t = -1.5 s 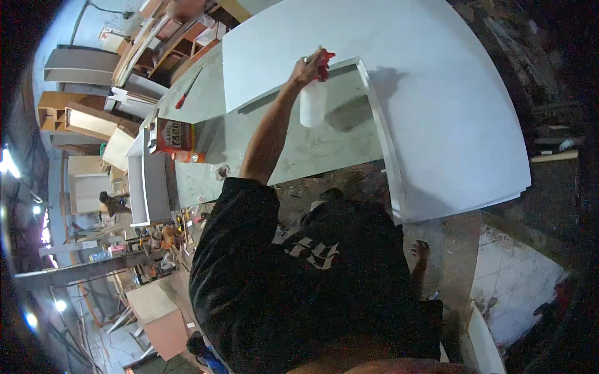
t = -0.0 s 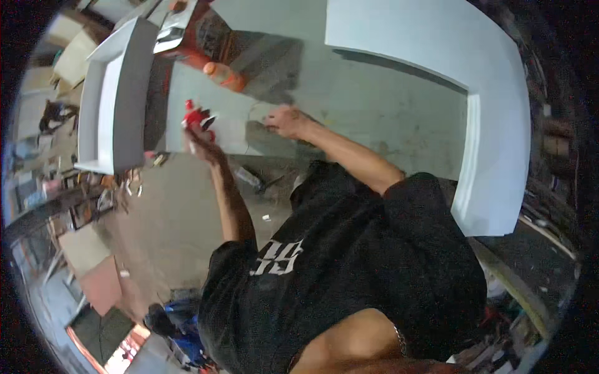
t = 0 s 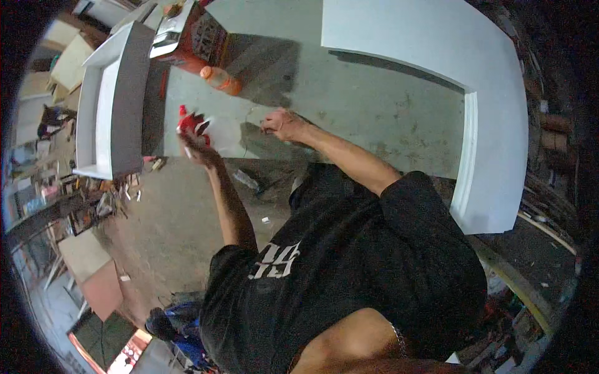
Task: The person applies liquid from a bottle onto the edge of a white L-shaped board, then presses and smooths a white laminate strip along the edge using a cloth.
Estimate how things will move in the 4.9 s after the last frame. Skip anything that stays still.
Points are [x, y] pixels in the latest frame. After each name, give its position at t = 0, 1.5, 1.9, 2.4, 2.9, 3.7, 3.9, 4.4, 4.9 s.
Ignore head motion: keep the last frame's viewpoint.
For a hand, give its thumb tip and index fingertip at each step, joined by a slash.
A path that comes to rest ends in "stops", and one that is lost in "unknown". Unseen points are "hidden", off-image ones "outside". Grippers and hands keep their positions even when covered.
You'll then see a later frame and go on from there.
small grey cloth: [269, 126] [488, 121] [454, 77] [456, 89] [470, 99] [449, 100] [443, 99] [377, 80] [422, 89]
left hand: [179, 132]/[190, 118] [296, 49]/[292, 54] [279, 83]/[283, 90] [269, 91]/[269, 94] [277, 85]/[275, 96] [277, 87]/[277, 96] [277, 89]/[282, 98] [278, 81]/[285, 89] [287, 79]/[288, 88]
right hand: [269, 132]/[263, 125] [484, 124]/[484, 122] [447, 99]/[444, 92] [444, 102]/[445, 101] [467, 99]/[468, 98] [450, 109]/[449, 102] [445, 109]/[445, 104] [370, 97]/[369, 96] [421, 92]/[422, 90]

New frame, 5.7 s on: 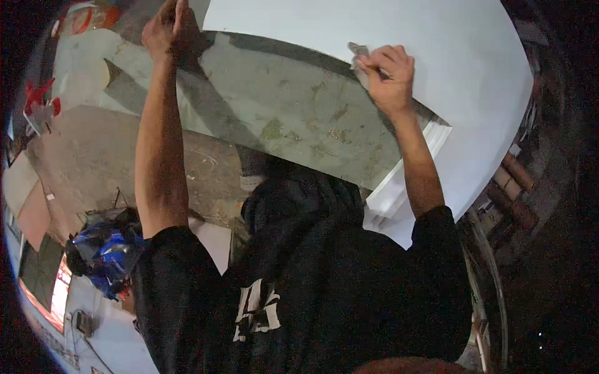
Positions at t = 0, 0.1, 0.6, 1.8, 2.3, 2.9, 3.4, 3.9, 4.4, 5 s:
small grey cloth: [359, 58] [365, 64] [349, 59] [391, 95] [365, 76] [356, 73] [337, 63] [335, 63] [346, 69] [327, 56]
left hand: [180, 4]/[173, 3] [180, 4]/[175, 7] outside/[175, 14] outside/[169, 19] outside/[167, 21] [177, 1]/[165, 20] outside/[170, 14] stops
right hand: [364, 63]/[367, 63] [368, 68]/[371, 68] [353, 63]/[358, 63] [398, 96]/[392, 84] [377, 78]/[372, 66] [372, 85]/[359, 67] [360, 79]/[344, 61] [360, 74]/[341, 61] [361, 75]/[344, 64] [353, 65]/[332, 53]

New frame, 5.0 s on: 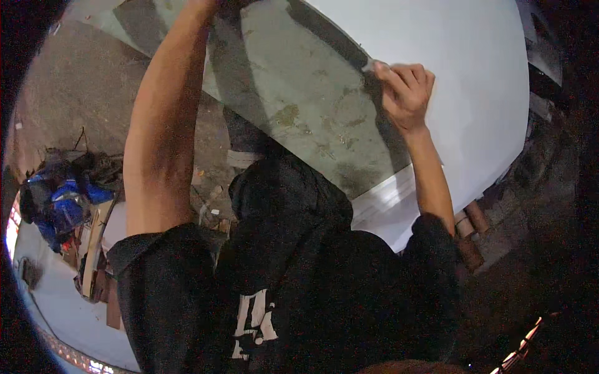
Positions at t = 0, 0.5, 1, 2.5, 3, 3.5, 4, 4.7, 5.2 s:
small grey cloth: [370, 66] [382, 84] [365, 60] [352, 50] [380, 80] [371, 64] [374, 74] [405, 100] [354, 45]
right hand: [388, 84]/[378, 68] [393, 94]/[384, 79] [383, 78]/[373, 64] [372, 65]/[362, 58] [386, 81]/[386, 74] [383, 65]/[381, 62] [383, 74]/[382, 73] [407, 94]/[410, 91] [361, 40]/[362, 40]

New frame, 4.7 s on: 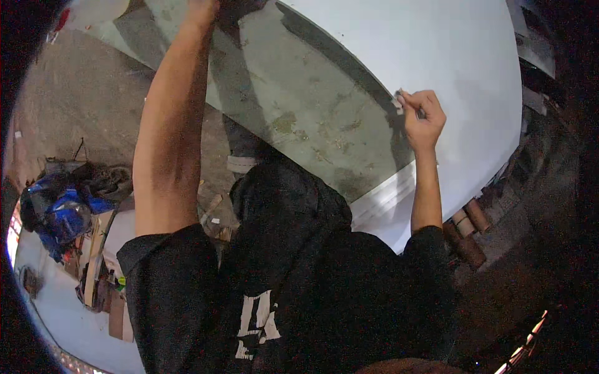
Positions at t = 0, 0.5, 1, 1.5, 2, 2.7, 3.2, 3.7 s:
small grey cloth: [399, 102] [347, 51] [351, 50] [365, 67] [346, 49] [380, 73] [379, 73] [373, 73]
right hand: [400, 96]/[404, 93] [354, 45]/[354, 46] [365, 50]/[367, 50] [369, 60]/[372, 62] [358, 51]/[362, 53] [379, 73]/[388, 71] [384, 73]/[387, 61] [385, 83]/[378, 67]

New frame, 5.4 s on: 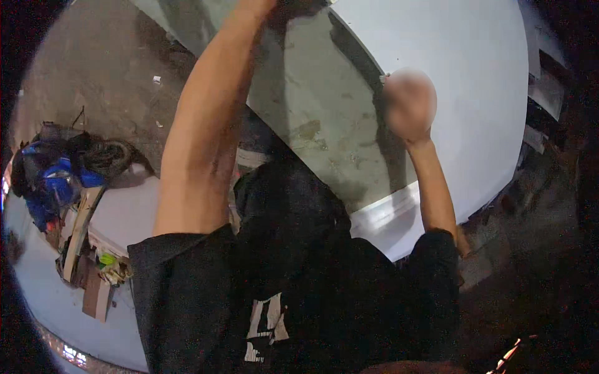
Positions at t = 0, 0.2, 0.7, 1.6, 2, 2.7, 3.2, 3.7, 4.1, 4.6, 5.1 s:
small grey cloth: [385, 80] [367, 45] [390, 86] [368, 51] [362, 44] [354, 33] [334, 9] [349, 24] [340, 26] [359, 26] [343, 17]
right hand: [391, 89]/[381, 72] [381, 67]/[371, 48] [401, 88]/[401, 82] [372, 52]/[380, 54] [370, 46]/[376, 46] [360, 27]/[365, 27] [338, 11]/[345, 9] [350, 26]/[356, 27] [347, 35]/[352, 36] [359, 24]/[363, 18] [345, 21]/[352, 16]

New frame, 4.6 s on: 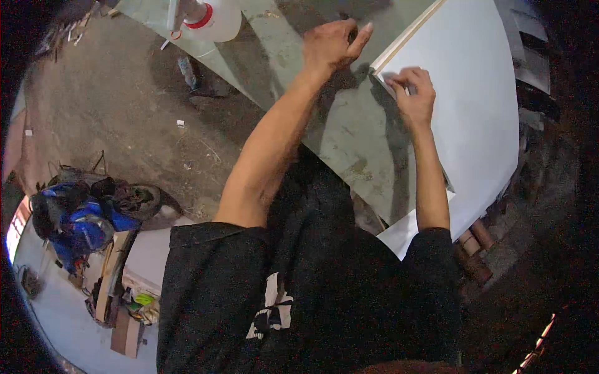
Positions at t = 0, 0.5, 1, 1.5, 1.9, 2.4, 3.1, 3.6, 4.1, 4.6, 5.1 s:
small grey cloth: [389, 79] [376, 72] [372, 72] [373, 76] [429, 81] [443, 79] [395, 67] [420, 40] [432, 132] [410, 133] [429, 144]
left hand: [369, 29]/[349, 36] [371, 33]/[351, 38] [366, 30]/[346, 37] [369, 32]/[347, 37] [366, 34]/[345, 39] [367, 34]/[345, 40] [368, 33]/[349, 38] [370, 35]/[352, 40] [363, 31]/[345, 36] [357, 29]/[339, 34] [353, 28]/[335, 37]
right hand: [389, 78]/[392, 73] [378, 75]/[384, 72] [375, 76]/[379, 72] [377, 79]/[378, 77] [427, 83]/[428, 80] [435, 76]/[435, 78] [402, 65]/[402, 67] [417, 48]/[415, 47] [431, 128]/[431, 132] [412, 134]/[413, 138] [428, 142]/[429, 147]

